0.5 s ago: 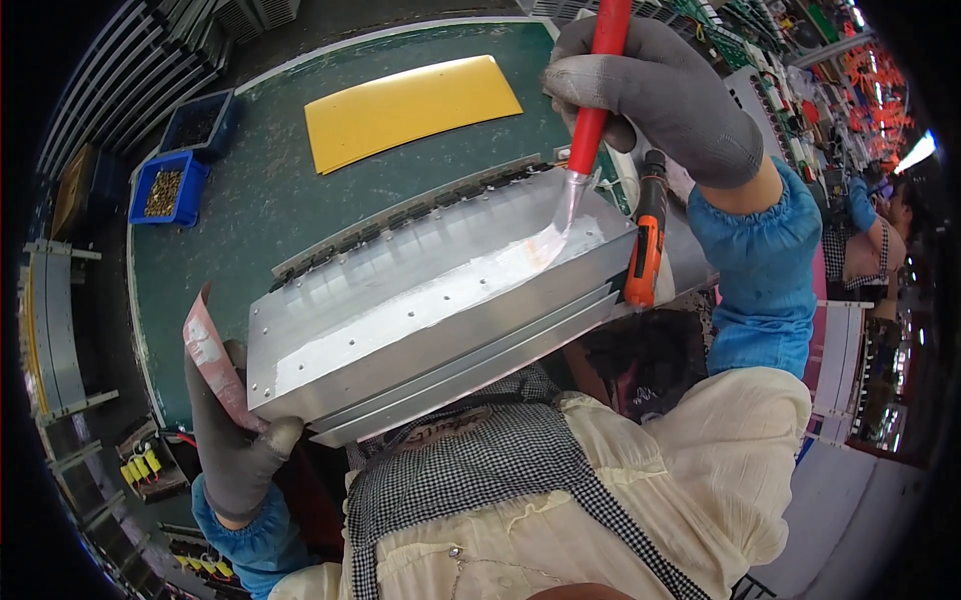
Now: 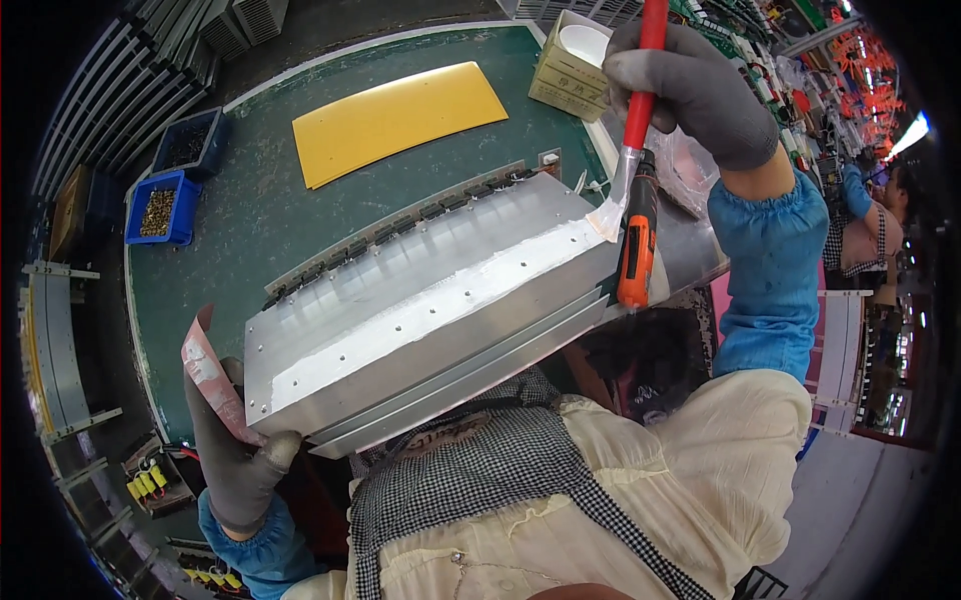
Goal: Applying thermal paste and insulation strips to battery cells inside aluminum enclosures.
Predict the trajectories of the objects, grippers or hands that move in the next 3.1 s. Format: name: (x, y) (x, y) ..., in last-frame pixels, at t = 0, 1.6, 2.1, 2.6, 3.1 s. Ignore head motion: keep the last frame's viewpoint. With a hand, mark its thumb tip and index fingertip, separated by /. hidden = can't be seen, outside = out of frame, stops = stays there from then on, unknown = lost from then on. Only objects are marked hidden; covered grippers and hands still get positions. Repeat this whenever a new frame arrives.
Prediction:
red-handled paste brush: (637, 120) (608, 118) (721, 48) (733, 24) (670, 1)
pink insulation strip: (212, 378) (211, 384) (208, 375) (206, 351) (223, 304)
aluminum enclosure with white paste stripe: (428, 304) (429, 306) (428, 290) (422, 265) (376, 227)
left hand: (305, 455)/(199, 324) (297, 439)/(202, 322) (296, 442)/(204, 314) (279, 419)/(205, 292) (250, 335)/(228, 263)
right hand: (619, 64)/(610, 71) (614, 67)/(588, 72) (715, 34)/(683, 23) (750, 28)/(739, 4) (661, 21)/outside

